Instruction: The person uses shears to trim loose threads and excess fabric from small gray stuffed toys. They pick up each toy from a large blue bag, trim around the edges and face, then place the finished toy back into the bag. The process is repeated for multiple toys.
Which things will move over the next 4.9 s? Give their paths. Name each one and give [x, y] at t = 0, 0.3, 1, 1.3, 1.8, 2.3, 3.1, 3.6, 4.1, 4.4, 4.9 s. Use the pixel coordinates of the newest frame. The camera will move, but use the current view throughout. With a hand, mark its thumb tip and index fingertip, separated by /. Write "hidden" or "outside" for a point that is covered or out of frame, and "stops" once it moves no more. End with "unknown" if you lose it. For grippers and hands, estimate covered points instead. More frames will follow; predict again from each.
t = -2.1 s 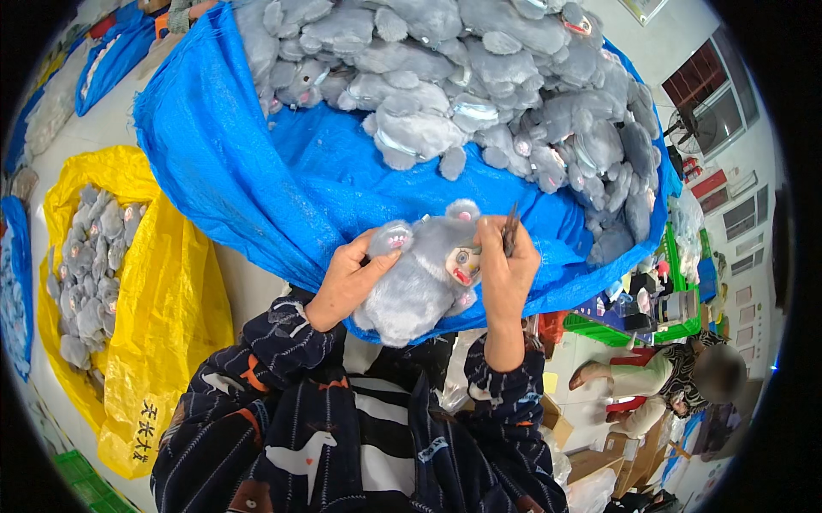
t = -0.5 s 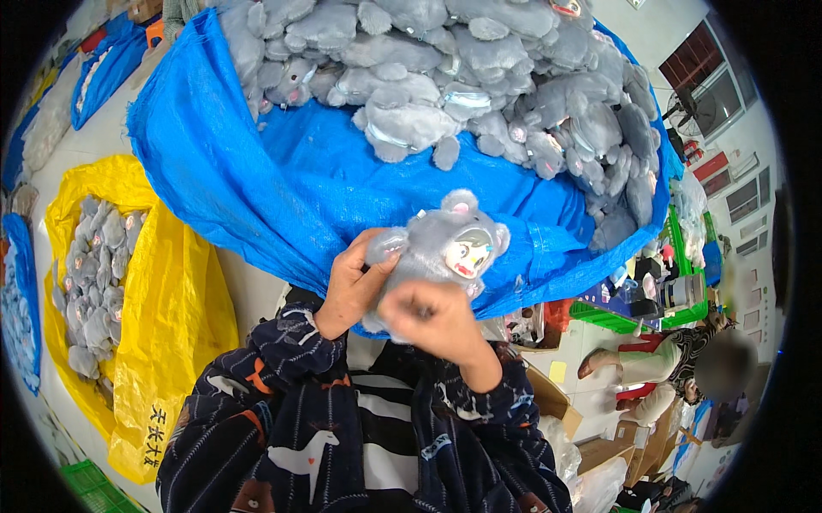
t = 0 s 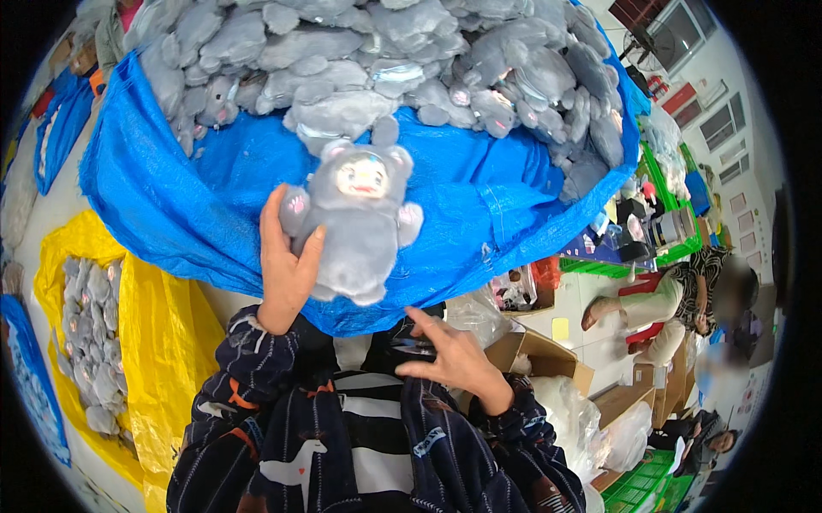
gray plush toy: [353, 223] [354, 215] [339, 215] [341, 214] [339, 214] [341, 217] [345, 215] [345, 216] [362, 224] [362, 238] [363, 239]
small metal thread shears: [416, 346] [454, 305] [445, 278] [442, 269] [440, 242] [410, 241] [430, 254] [445, 273] [410, 279] [408, 286] [410, 287]
left hand: [315, 226]/[303, 199] [392, 260]/[399, 233] [377, 272]/[382, 264] [357, 253]/[357, 234] [355, 267]/[344, 227] [355, 275]/[344, 227] [356, 274]/[357, 226] [306, 267]/[292, 238] [343, 297]/[321, 264] [341, 280]/[330, 247] [326, 260]/[304, 225]
right hand: [407, 362]/[414, 323] [445, 300]/[455, 298] [418, 272]/[421, 270] [424, 267]/[431, 264] [420, 242]/[433, 221] [387, 245]/[389, 236] [409, 252]/[408, 245] [419, 258]/[418, 252] [389, 285]/[397, 288] [390, 292]/[394, 290] [392, 294]/[395, 286]

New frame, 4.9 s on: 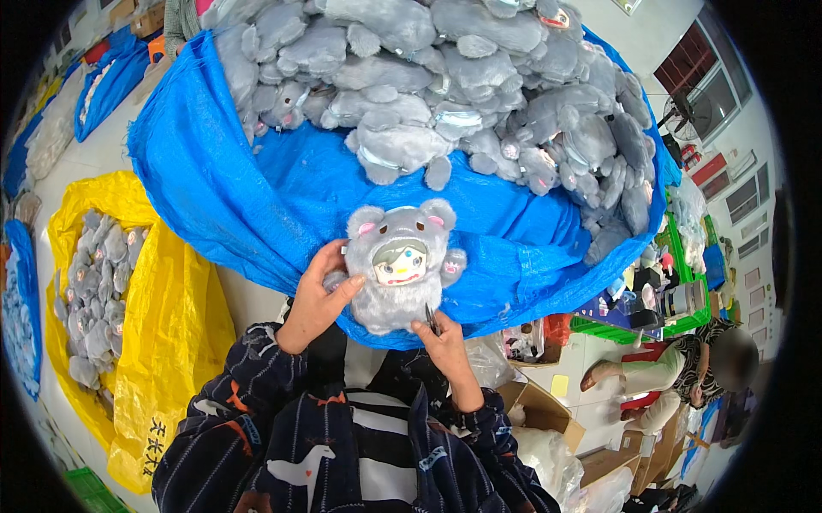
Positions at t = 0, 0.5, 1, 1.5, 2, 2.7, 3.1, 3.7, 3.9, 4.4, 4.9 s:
gray plush toy: [398, 267] [396, 273] [396, 264] [380, 268] stops
small metal thread shears: [432, 319] [432, 322] [414, 329] [467, 296] [454, 252] [450, 247] [445, 242] [443, 243] [440, 242] [484, 233] [446, 245]
left hand: [362, 280]/[346, 242] [383, 252]/[380, 229] [396, 227]/[386, 190] [418, 289]/[431, 261] [417, 287]/[433, 265] [416, 285]/[434, 264] [416, 287]/[433, 264] stops
right hand: [414, 323]/[417, 316] [414, 326]/[416, 321] [393, 329]/[389, 332] [457, 308]/[465, 284] [457, 266]/[469, 244] [456, 260]/[466, 239] [452, 256]/[459, 235] [455, 256]/[457, 235] [452, 255]/[455, 237] [480, 243]/[466, 236] [441, 241]/[448, 239]

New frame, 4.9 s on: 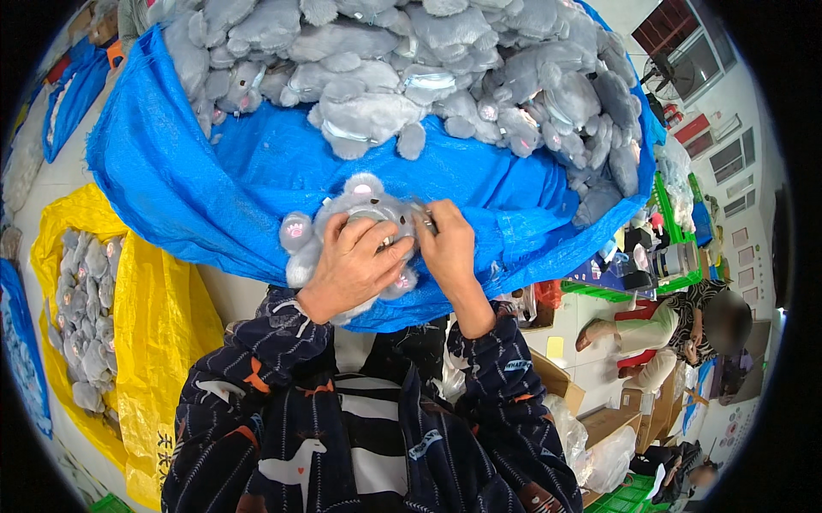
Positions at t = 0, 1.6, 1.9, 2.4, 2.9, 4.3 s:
gray plush toy: [353, 249] [382, 260] [397, 213] [327, 221] [337, 250] [331, 261]
small metal thread shears: [425, 218] [483, 291] [453, 305] [436, 254] [411, 262] [420, 204]
left hand: [393, 265]/[408, 244] [344, 291]/[335, 256] [358, 281]/[359, 250] [297, 266]/[312, 241] [311, 301]/[311, 268] [366, 265]/[361, 221]
right hand: [420, 214]/[427, 211] [471, 290]/[460, 303] [424, 295]/[427, 285] [402, 258]/[396, 265] [397, 256]/[398, 241] [393, 209]/[387, 217]

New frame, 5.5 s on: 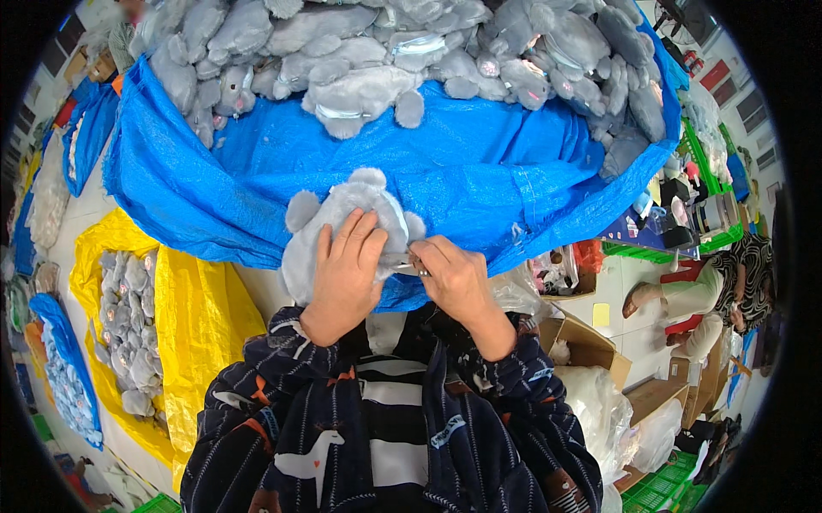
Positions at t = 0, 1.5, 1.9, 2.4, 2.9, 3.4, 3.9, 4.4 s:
gray plush toy: [349, 241] [331, 262] [90, 311] hidden hidden hidden hidden hidden
gray plush toy: [362, 97] [362, 97] [362, 97] [337, 152] [411, 246] [416, 243] [427, 249] [441, 256]
small metal thread shears: [411, 267] [402, 303] [420, 232] [444, 131] [545, 215] [433, 278] [440, 290] [452, 308]
left hand: [373, 274]/[382, 234] [347, 304]/[346, 289] [91, 350]/[77, 347] [287, 263]/[251, 212] [392, 267]/[389, 223] [405, 265]/[399, 235] [411, 275]/[399, 247] [417, 285]/[409, 259]
right hand: [420, 260]/[416, 248] [395, 304]/[388, 291] [369, 156]/[376, 142] [401, 138]/[406, 136] [507, 213]/[509, 205] [427, 260]/[425, 231] [446, 275]/[440, 244] [447, 283]/[445, 263]

